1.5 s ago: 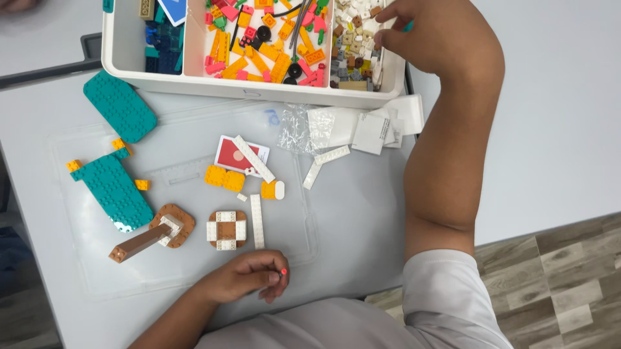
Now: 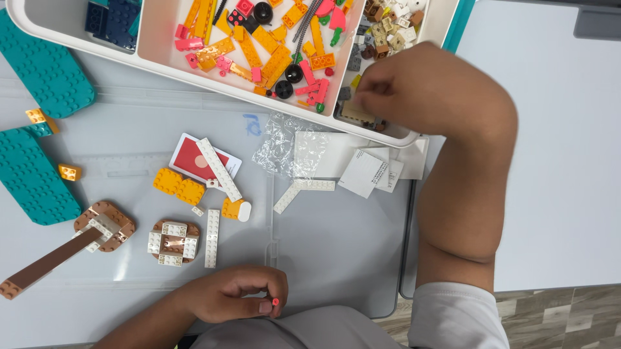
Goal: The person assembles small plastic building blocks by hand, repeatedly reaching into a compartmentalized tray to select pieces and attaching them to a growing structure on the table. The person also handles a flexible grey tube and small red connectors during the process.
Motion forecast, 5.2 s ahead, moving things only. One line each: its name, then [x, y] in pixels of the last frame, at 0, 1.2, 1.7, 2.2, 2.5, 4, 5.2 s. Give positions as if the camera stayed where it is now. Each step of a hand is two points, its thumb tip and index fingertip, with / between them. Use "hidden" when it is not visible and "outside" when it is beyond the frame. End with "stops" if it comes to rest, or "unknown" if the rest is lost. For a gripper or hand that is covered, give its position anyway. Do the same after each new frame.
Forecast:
grey flexible tube with red ends: [276, 303] [266, 303] [250, 274] [211, 262] [203, 267] [217, 271] [218, 271]
white curved block: hidden hidden [358, 87] [224, 257] [215, 253] [232, 260] [233, 259]
left hand: [269, 309]/[269, 313] [260, 311]/[261, 313] [244, 280]/[249, 285] [226, 249]/[231, 240] [207, 251]/[214, 246] [225, 258]/[231, 253] [226, 256]/[232, 252]
right hand: [365, 93]/[373, 93] [386, 88]/[391, 79] [349, 96]/[340, 74] [225, 277]/[203, 253] [381, 82]/[381, 60] unknown

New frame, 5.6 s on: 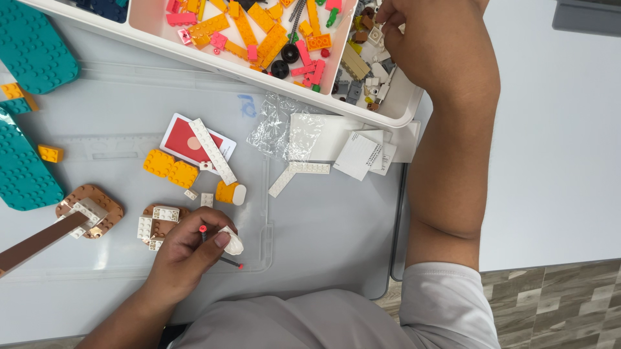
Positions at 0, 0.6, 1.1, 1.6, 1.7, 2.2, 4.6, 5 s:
right hand: [398, 33]/[389, 20] [374, 40]/[372, 31] [393, 25]/outside [375, 24]/[378, 5] [377, 18]/[377, 1] [372, 20]/[364, 7] unknown

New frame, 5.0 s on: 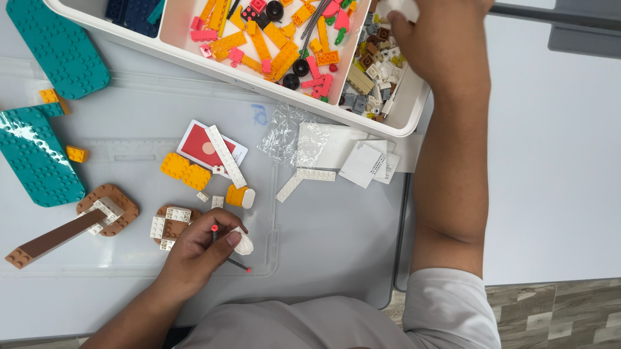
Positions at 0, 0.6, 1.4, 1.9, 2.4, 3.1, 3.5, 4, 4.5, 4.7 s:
grey flexible tube with red ends: [225, 253] [224, 254] [212, 253] [194, 245] [227, 226] [260, 197] [235, 292] outside outside [192, 314]
white curved block: [242, 241] [242, 240] [233, 232] [225, 220] [250, 206] [286, 174] [242, 276] outside outside [193, 284]
left hand: [235, 238]/[239, 234] [235, 239]/[240, 233] [232, 235]/[233, 221] [215, 227]/[223, 215] [245, 211]/[251, 200] [278, 174]/[287, 163] [229, 269]/[239, 267] outside outside [202, 294]/[188, 248]
right hand: [391, 27]/[391, 6] [404, 26]/[392, 16] [391, 69]/[407, 58] [395, 72]/[404, 48] [379, 39]/[390, 41] [307, 65]/[304, 70] [443, 243]/[432, 248] unknown

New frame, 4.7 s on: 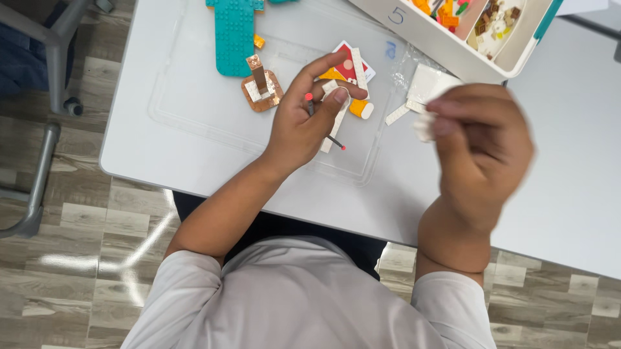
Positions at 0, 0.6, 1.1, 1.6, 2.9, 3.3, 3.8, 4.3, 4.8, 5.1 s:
grey flexible tube with red ends: [320, 126] [307, 124] [311, 118] [311, 120] [337, 139] [341, 151] [333, 144] [331, 133] [344, 151] [348, 159]
white curved block: [336, 93] [326, 83] [340, 90] [339, 94] [342, 129] [355, 136] [365, 137] [355, 134] [361, 137] [368, 140]
white curved block: [425, 126] [341, 85] [355, 89] [352, 93] [385, 131] [396, 124] [394, 128] [396, 134] [386, 150] [387, 144]
long white plate: [334, 128] [334, 128] [334, 128] [334, 128] [334, 128] [334, 128] [339, 115] [348, 126] [356, 138] [356, 138]
left hand: [343, 97]/[345, 62] [316, 83]/[336, 62] [333, 98]/[347, 78] [340, 106]/[346, 83] [347, 135]/[338, 119] [348, 143]/[359, 121] [355, 143]/[374, 125] [355, 135]/[357, 129] [353, 146]/[346, 139] [359, 151]/[360, 138]
right hand: [443, 127]/[452, 123] [343, 86]/[351, 80] [353, 94]/[364, 83] [353, 92]/[361, 82] [388, 134]/[390, 124] [397, 126]/[398, 116] [398, 125]/[399, 112] [393, 137]/[395, 128] [380, 143]/[391, 142] [387, 141]/[393, 135]

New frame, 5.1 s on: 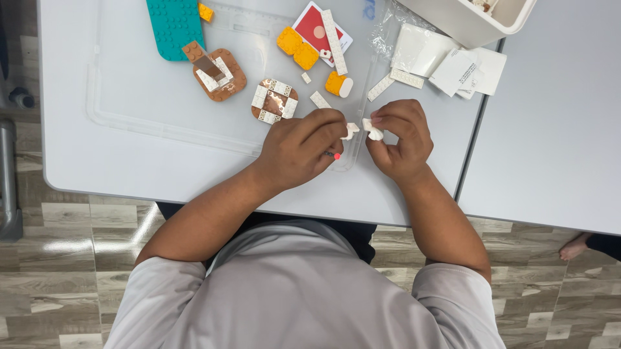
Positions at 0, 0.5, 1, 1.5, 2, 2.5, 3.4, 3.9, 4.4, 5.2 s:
grey flexible tube with red ends: [330, 154] [302, 136] [307, 145] [314, 126] [314, 135] [305, 139] [304, 139] [304, 138] [306, 147] [327, 146]
white curved block: [350, 130] [319, 108] [329, 119] [327, 119] [333, 127] [333, 112] [328, 118] [331, 112] [333, 130] [346, 136]
white curved block: [373, 129] [372, 117] [356, 122] [373, 123] [367, 123] [357, 103] [350, 94] stops
white compartment tray of blocks: [468, 15] [468, 15] [468, 15] [468, 15] [468, 15] [468, 15] [468, 15] [468, 15] [468, 15] outside
left hand: [341, 142]/[341, 130] [316, 111]/[329, 97] [325, 117]/[334, 112] [331, 124]/[317, 119] [343, 137]/[322, 129] [337, 118]/[333, 102] [324, 108]/[327, 107] [329, 114]/[334, 101] [330, 124]/[333, 122] [345, 131]/[348, 131]
right hand: [372, 124]/[379, 120] [376, 120]/[370, 107] [358, 123]/[361, 115] [367, 122]/[382, 125] [358, 125]/[376, 123] [350, 118]/[366, 107] [351, 115]/[359, 107] [355, 114]/[362, 108] [363, 114]/[370, 109] [467, 39]/[486, 8]

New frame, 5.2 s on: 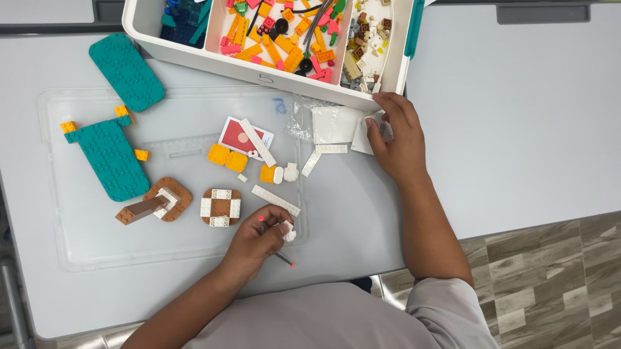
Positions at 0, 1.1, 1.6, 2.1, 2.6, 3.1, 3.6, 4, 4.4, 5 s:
grey flexible tube with red ends: [272, 246] [263, 239] [260, 236] [261, 249] [261, 244] [275, 215] hidden hidden hidden hidden
white curved block: [288, 231] [279, 222] [278, 217] [287, 224] [270, 223] hidden hidden hidden hidden hidden
white compartment tray of blocks: [277, 39] [292, 47] [315, 62] stops
small yellow brick: hidden hidden hidden hidden hidden hidden hidden [285, 20] [276, 167] [256, 214]
left hand: [286, 227]/[289, 225] [278, 220]/[282, 217] [278, 216]/[280, 211] [284, 227]/[287, 214] [273, 237]/[275, 225] [266, 229]/[270, 214] [276, 230]/[280, 215] [272, 223]/[270, 210] [272, 241]/[268, 229] [250, 228]/[255, 204]
right hand: [369, 121]/[374, 97] [395, 93]/[404, 91] [392, 100]/[397, 87] [351, 144]/[348, 141] [312, 205]/[303, 198] [305, 196]/[303, 193] [295, 40]/[300, 29] [285, 26]/[278, 13] [279, 169]/[272, 156] [267, 216]/[261, 207]

